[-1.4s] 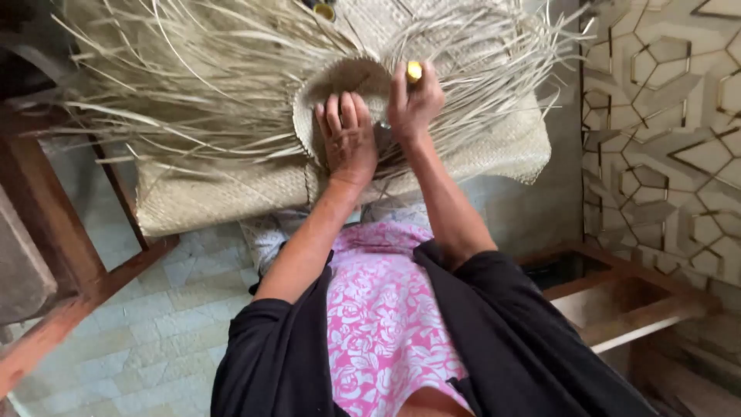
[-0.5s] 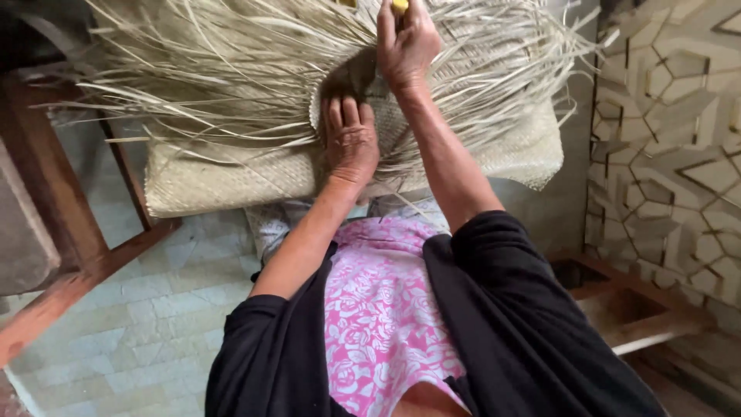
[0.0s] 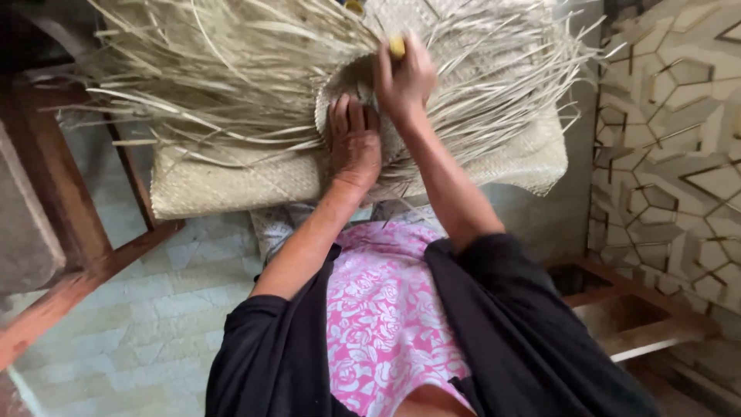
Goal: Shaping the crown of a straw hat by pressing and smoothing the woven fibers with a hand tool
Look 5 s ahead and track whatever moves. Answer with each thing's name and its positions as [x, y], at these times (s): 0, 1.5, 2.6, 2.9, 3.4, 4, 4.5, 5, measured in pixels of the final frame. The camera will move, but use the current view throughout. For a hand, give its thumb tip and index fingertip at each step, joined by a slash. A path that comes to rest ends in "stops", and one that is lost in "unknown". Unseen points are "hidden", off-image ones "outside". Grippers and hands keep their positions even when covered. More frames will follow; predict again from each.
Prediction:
clear glass bottle with yellow cap: [388, 76] [406, 110] [419, 103] [417, 81] [412, 96] [411, 114] [400, 113] [405, 123]
left hand: [372, 125]/[367, 109] [366, 115]/[361, 96] [354, 107]/[356, 98] [376, 119]/[368, 100] [372, 123]/[366, 99] [362, 124]/[361, 108] [360, 124]/[356, 108] [364, 121]/[353, 90]
right hand: [384, 46]/[394, 42] [407, 83]/[413, 89] [427, 74]/[431, 84] [417, 48]/[432, 37] [416, 63]/[422, 60] [414, 86]/[415, 93] [401, 84]/[406, 97] [392, 101]/[387, 98]

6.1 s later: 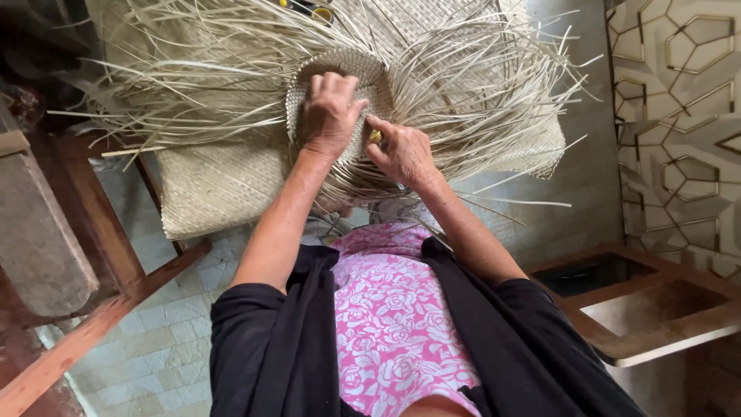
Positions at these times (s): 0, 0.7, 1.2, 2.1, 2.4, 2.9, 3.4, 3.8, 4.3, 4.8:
unfinished woven straw hat crown with loose fibers: [339, 104] [344, 104] [341, 103] [341, 105] [339, 104] [341, 104] [348, 106] [348, 106] [355, 108] [343, 108]
clear glass bottle with yellow cap: [388, 160] [387, 159] [389, 161] [387, 158] [388, 148] [378, 106] [382, 99] [346, 55] [376, 46] [392, 105]
left hand: [360, 98]/[354, 81] [331, 66]/[333, 71] [357, 103]/[343, 104] [317, 84]/[315, 91] [321, 101]/[315, 110] [348, 120]/[339, 105] [360, 129]/[348, 108] [370, 138]/[354, 109] [365, 135]/[357, 121] [356, 111]/[341, 88]
right hand: [374, 146]/[367, 119] [376, 145]/[369, 117] [369, 147]/[368, 123] [375, 144]/[370, 117] [377, 130]/[373, 116] [374, 75]/[380, 76] [378, 64]/[381, 67] [332, 14]/[342, 23] [366, 5]/[377, 11] [394, 74]/[400, 85]

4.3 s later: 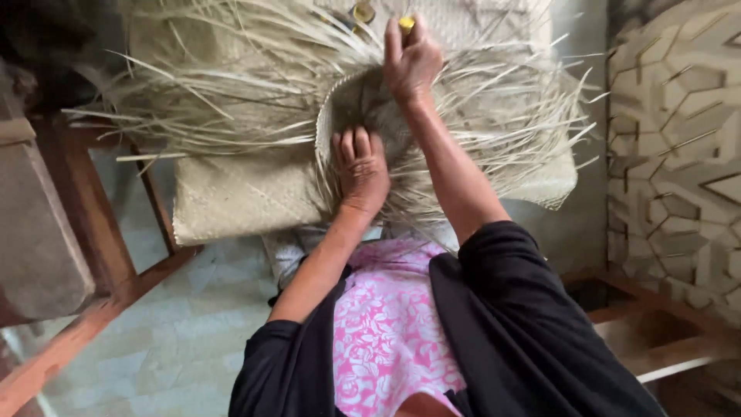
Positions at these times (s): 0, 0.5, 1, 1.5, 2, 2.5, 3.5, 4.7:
clear glass bottle with yellow cap: [398, 63] [409, 121] [410, 68] [411, 67] [382, 64] [399, 129] [403, 103] [412, 102]
left hand: [378, 148]/[371, 133] [370, 123]/[359, 100] [375, 132]/[368, 106] [381, 131]/[373, 117] [381, 140]/[372, 110] [361, 128]/[355, 112] [369, 135]/[366, 113] [342, 123]/[349, 113]
right hand: [393, 23]/[402, 29] [415, 92]/[418, 102] [410, 26]/[411, 30] [412, 21]/[411, 33] [374, 19]/[380, 30] [397, 98]/[401, 107] [400, 70]/[401, 74] [417, 68]/[417, 81]

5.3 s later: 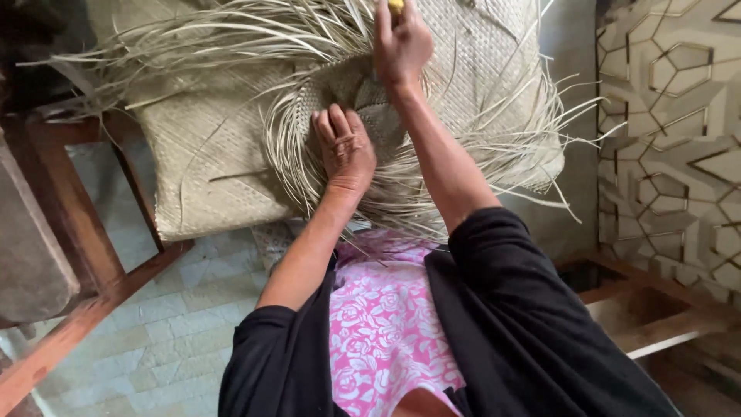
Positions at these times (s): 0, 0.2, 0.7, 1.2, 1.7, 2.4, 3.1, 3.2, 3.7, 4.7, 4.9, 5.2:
clear glass bottle with yellow cap: [390, 49] [406, 79] [391, 53] [367, 65] [361, 87] [342, 27] [323, 29] [317, 23] [394, 93] [363, 72] [376, 91] [370, 85]
left hand: [355, 126]/[347, 113] [354, 126]/[345, 109] [356, 133]/[346, 109] [358, 139]/[354, 124] [351, 118]/[353, 120] [336, 145]/[404, 108] [407, 144]/[419, 115] [427, 146]/[426, 117] [353, 119]/[352, 116] [363, 133]/[354, 110] [361, 134]/[357, 117] [365, 131]/[362, 119]
right hand: [382, 5]/[391, 18] [405, 36]/[399, 49] [387, 7]/[394, 15] [357, 22]/[366, 26] [349, 51]/[357, 65] outside outside/[314, 7] outside [390, 53]/[390, 66] [351, 31]/[364, 41] [370, 54]/[372, 62] [359, 51]/[371, 61]

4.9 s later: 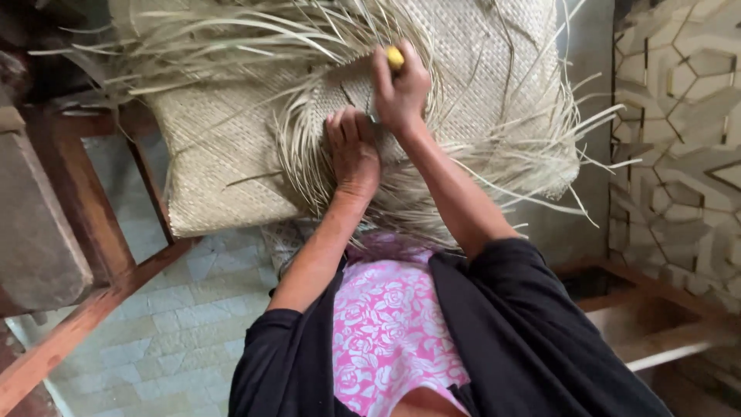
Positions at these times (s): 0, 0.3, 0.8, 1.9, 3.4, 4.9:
clear glass bottle with yellow cap: [384, 88] [378, 83] [395, 111] [411, 104] [398, 70] [381, 106]
left hand: [369, 132]/[364, 115] [373, 129]/[370, 117] [373, 137]/[369, 116] [342, 116]/[345, 103] [360, 130]/[350, 114] [364, 132]/[352, 118]
right hand: [379, 51]/[381, 59] [368, 47]/[380, 58] [386, 76]/[399, 96] [415, 74]/[413, 89] [393, 32]/[401, 42] [373, 66]/[380, 80]

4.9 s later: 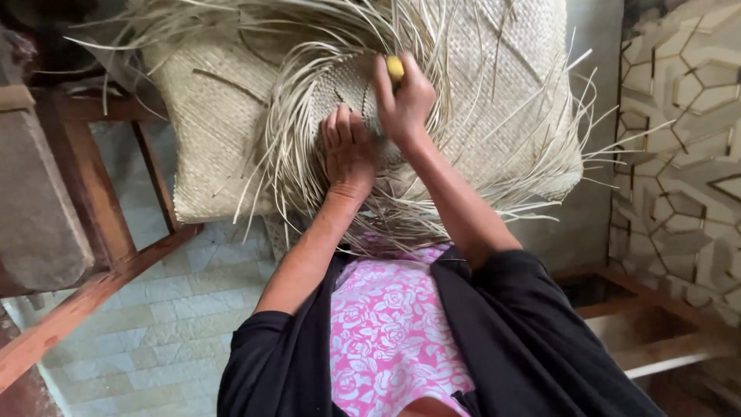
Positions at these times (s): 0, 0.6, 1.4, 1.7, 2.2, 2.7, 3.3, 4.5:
clear glass bottle with yellow cap: [387, 102] [390, 111] [391, 77] [416, 99] [410, 88] [419, 64] [422, 58] [384, 52]
left hand: [367, 127]/[356, 113] [367, 125]/[363, 108] [363, 131]/[360, 105] [353, 132]/[366, 103] [356, 134]/[369, 109] [378, 133]/[371, 103] [367, 122]/[358, 99] [369, 131]/[367, 115]
right hand: [380, 61]/[386, 76] [385, 76]/[390, 80] [384, 34]/[393, 40] [418, 64]/[415, 74] [411, 43]/[409, 60] [420, 24]/[426, 30] [424, 17]/[430, 17] [372, 6]/[387, 24]

